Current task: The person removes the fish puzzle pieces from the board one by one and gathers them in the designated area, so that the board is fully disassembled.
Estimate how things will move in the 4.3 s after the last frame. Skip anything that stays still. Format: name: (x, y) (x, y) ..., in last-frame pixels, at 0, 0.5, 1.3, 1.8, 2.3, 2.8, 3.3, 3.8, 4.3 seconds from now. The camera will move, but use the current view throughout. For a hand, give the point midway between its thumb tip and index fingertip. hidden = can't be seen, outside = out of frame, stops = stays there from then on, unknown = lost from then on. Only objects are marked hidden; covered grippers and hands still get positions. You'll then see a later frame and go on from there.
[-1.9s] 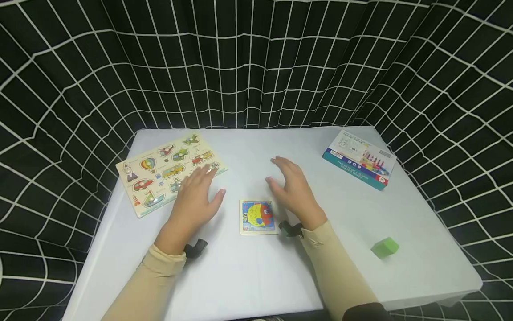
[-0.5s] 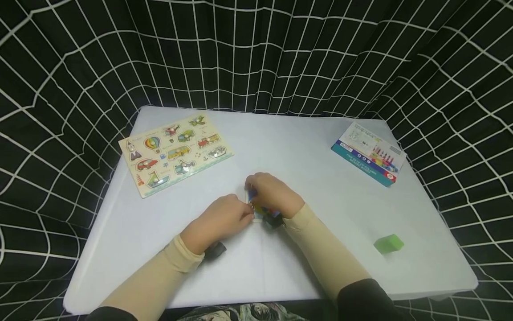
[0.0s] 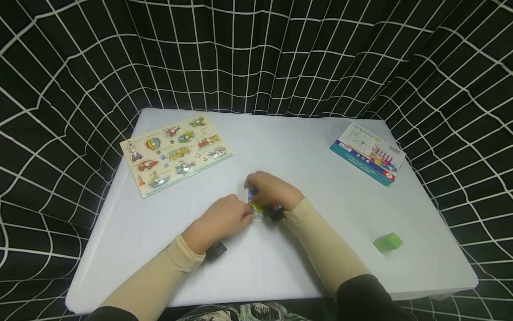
blue corner jigsaw piece: (252, 193) (252, 195) (255, 196) (295, 189) stops
blue, yellow and red jigsaw piece: (265, 196) (265, 196) (265, 196) (265, 196) (265, 196) (263, 198) (263, 199) (280, 187) (308, 190)
right hand: (255, 196) (257, 194) (261, 194) (299, 184) (288, 183) (267, 199) (268, 200) (286, 183) (314, 188)

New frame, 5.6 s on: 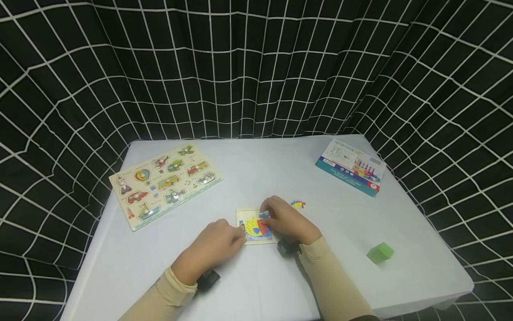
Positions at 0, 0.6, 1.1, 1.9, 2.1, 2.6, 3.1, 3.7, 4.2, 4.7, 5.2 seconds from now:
blue corner jigsaw piece with red patch: (265, 215) (313, 199) stops
yellow and blue fish tail jigsaw piece: (244, 226) (244, 226) (244, 226) (244, 222) (244, 223) (242, 223) (285, 220) stops
yellow fish body jigsaw piece: (254, 226) (254, 226) (254, 226) (254, 226) (254, 226) (254, 226) (254, 226) (254, 226) (254, 222) (254, 221) (288, 206)
right hand: (266, 219) (316, 201) (299, 195) (248, 224) (248, 224) (252, 220) (291, 217) (291, 217) (259, 223) (260, 223) (295, 205)

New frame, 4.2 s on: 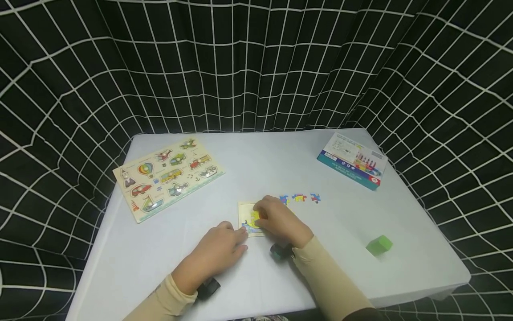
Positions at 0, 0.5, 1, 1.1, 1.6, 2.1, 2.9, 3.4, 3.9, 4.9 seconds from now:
yellow fish body jigsaw piece: (256, 216) (256, 215) (290, 201) (297, 206) (303, 213) stops
red fish face jigsaw piece: (266, 218) (266, 218) (266, 218) (266, 218) (266, 218) (265, 217) (266, 217) (313, 212) (317, 212) (319, 212)
right hand: (260, 217) (261, 217) (296, 199) (304, 202) (311, 210) (274, 215) (271, 218) (318, 207) (322, 209) (253, 226)

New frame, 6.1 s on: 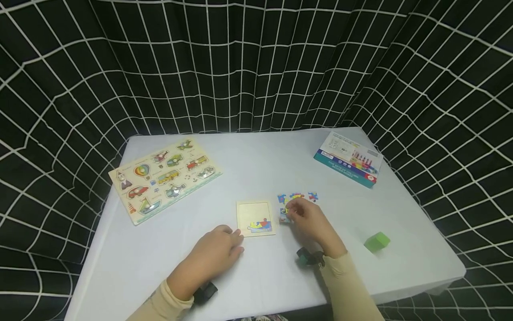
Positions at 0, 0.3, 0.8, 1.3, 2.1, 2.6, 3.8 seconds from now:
blue and yellow fish belly jigsaw piece: (255, 226) (255, 226) (255, 226) (254, 226) (302, 216) (304, 225) (306, 225)
right hand: (291, 213) (296, 223) (284, 221) (260, 228) (306, 216) (314, 224) unknown

